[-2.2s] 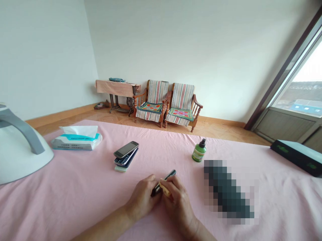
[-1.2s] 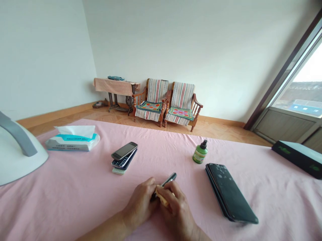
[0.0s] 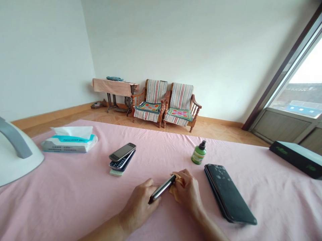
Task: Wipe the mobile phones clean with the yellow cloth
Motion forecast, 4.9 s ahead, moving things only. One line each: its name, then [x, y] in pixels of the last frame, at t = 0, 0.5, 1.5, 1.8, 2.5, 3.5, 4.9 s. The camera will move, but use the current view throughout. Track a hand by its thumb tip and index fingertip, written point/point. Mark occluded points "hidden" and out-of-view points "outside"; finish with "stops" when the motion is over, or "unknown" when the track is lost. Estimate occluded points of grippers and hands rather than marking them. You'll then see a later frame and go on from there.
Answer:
silver keypad phone: [163, 189] [162, 189] [163, 188] [162, 181] [165, 183] [163, 190] [163, 189]
yellow cloth: [175, 186] [177, 180] [176, 190] [178, 191] [177, 197] [173, 187] [176, 189]
left hand: [156, 198]/[156, 204] [157, 198]/[158, 204] [158, 196]/[159, 201] [162, 188]/[157, 194] [156, 198]/[165, 169] [161, 196]/[171, 183] [162, 196]/[171, 181]
right hand: [179, 181]/[172, 185] [179, 180]/[171, 174] [177, 181]/[174, 188] [179, 181]/[174, 181] [176, 180]/[173, 182] [175, 191]/[166, 186] [178, 187]/[169, 184]

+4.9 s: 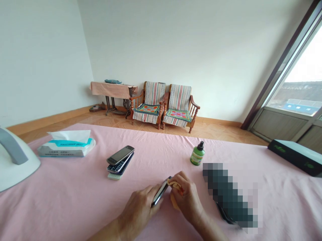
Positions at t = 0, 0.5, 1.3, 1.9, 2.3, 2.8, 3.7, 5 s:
yellow cloth: [175, 191] [173, 188] [160, 199] [155, 205] [164, 195] [172, 187] [171, 193] [167, 195]
left hand: [160, 199]/[170, 184] [159, 199]/[169, 184] [161, 198]/[168, 194] [161, 195]/[168, 197] [160, 199]/[168, 191] [159, 200]/[169, 188] [160, 194]/[163, 188] [160, 189]/[162, 185]
right hand: [177, 189]/[167, 187] [175, 186]/[166, 182] [164, 201]/[154, 196] [158, 207]/[148, 201] [167, 195]/[158, 190] [172, 188]/[165, 182] [166, 190]/[160, 187] [168, 201]/[161, 186]

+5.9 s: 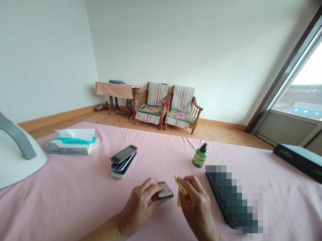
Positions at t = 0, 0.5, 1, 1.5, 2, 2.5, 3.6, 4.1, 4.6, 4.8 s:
silver keypad phone: [165, 191] [168, 200] [168, 203] stops
yellow cloth: [181, 190] [172, 196] [170, 189] [166, 188] [168, 190] [166, 189] [170, 188] [171, 188] [168, 192] [167, 188]
left hand: [161, 196]/[167, 192] [167, 232]/[169, 188] [170, 228]/[169, 183] [169, 227]/[167, 185] [169, 224]/[167, 184] [168, 225]/[167, 184] [170, 226]/[167, 183] [170, 228]/[167, 182] stops
right hand: [183, 189]/[174, 180] [178, 202]/[168, 204] [177, 194]/[167, 196] [173, 192]/[165, 195] [172, 191]/[165, 196] [171, 192]/[163, 196] [175, 191]/[168, 195] [175, 190]/[167, 193] [173, 196]/[163, 196] [172, 192]/[161, 191]

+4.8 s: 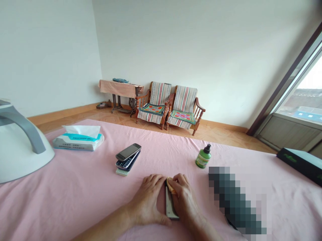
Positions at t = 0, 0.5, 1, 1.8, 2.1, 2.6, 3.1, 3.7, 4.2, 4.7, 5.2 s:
silver keypad phone: [170, 201] [171, 202] [169, 204] [170, 202] [170, 201] [172, 201] [172, 196] [176, 203] [186, 200] [197, 204] [216, 194]
yellow cloth: [171, 186] [169, 188] [168, 195] [173, 186] [174, 187] [174, 184] [170, 206] [196, 207] [205, 198] [211, 195] [231, 194]
left hand: [172, 225]/[170, 183] [171, 224]/[169, 181] [170, 224]/[170, 183] [172, 226]/[170, 181] [172, 227]/[169, 181] [172, 225]/[170, 180] [170, 224]/[169, 182] [170, 226]/[170, 175] [177, 219]/[180, 174] [183, 227]/[188, 173] [209, 213]/[209, 169]
right hand: [176, 191]/[165, 189] [173, 191]/[163, 191] [172, 198]/[164, 203] [177, 189]/[167, 188] [178, 191]/[170, 192] [177, 186]/[168, 187] [171, 208]/[165, 209] [192, 205]/[183, 200] [204, 197]/[194, 188] [211, 196]/[201, 186] [230, 192]/[223, 181]

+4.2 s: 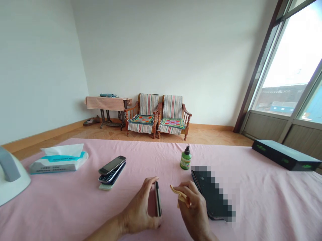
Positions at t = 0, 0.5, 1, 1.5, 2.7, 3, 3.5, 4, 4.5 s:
silver keypad phone: [158, 199] [169, 202] [187, 189] [186, 185] stops
yellow cloth: [181, 195] [184, 192] [198, 186] [190, 190] [184, 194] [181, 193] [177, 195] [176, 197] [164, 209]
dark touchscreen phone: [112, 165] [112, 165] [112, 165] [112, 165] [149, 186] [155, 196] [161, 208] [157, 205] [156, 203]
left hand: [158, 222]/[160, 178] [166, 230]/[168, 176] [190, 211]/[188, 169] [172, 196]/[170, 173] [148, 190]/[152, 175] [156, 203]/[158, 183] [155, 224]/[159, 185] [155, 236]/[153, 180] [154, 231]/[155, 187]
right hand: [180, 195]/[171, 189] [185, 193]/[176, 185] [198, 185]/[192, 177] [189, 189]/[182, 182] [182, 193]/[174, 188] [181, 194]/[173, 190] [179, 198]/[170, 194] [179, 201]/[168, 196] [168, 210]/[157, 211]

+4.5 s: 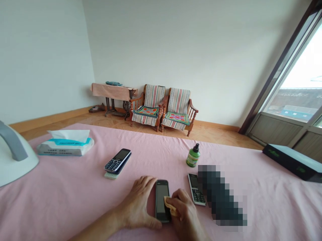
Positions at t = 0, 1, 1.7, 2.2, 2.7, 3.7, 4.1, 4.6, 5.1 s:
yellow cloth: [170, 206] [169, 186] [163, 187] [166, 186] [160, 188] [159, 188] [159, 191] [159, 188] [161, 201]
left hand: [159, 227]/[162, 182] [160, 225]/[162, 183] [160, 225]/[160, 189] stops
right hand: [174, 208]/[163, 207] [172, 190]/[166, 195] [165, 186]/[161, 193] [166, 186]/[162, 191] [163, 186]/[158, 190] [161, 188]/[154, 191] [161, 191]/[155, 197] [160, 188]/[155, 194] [163, 200]/[159, 210]

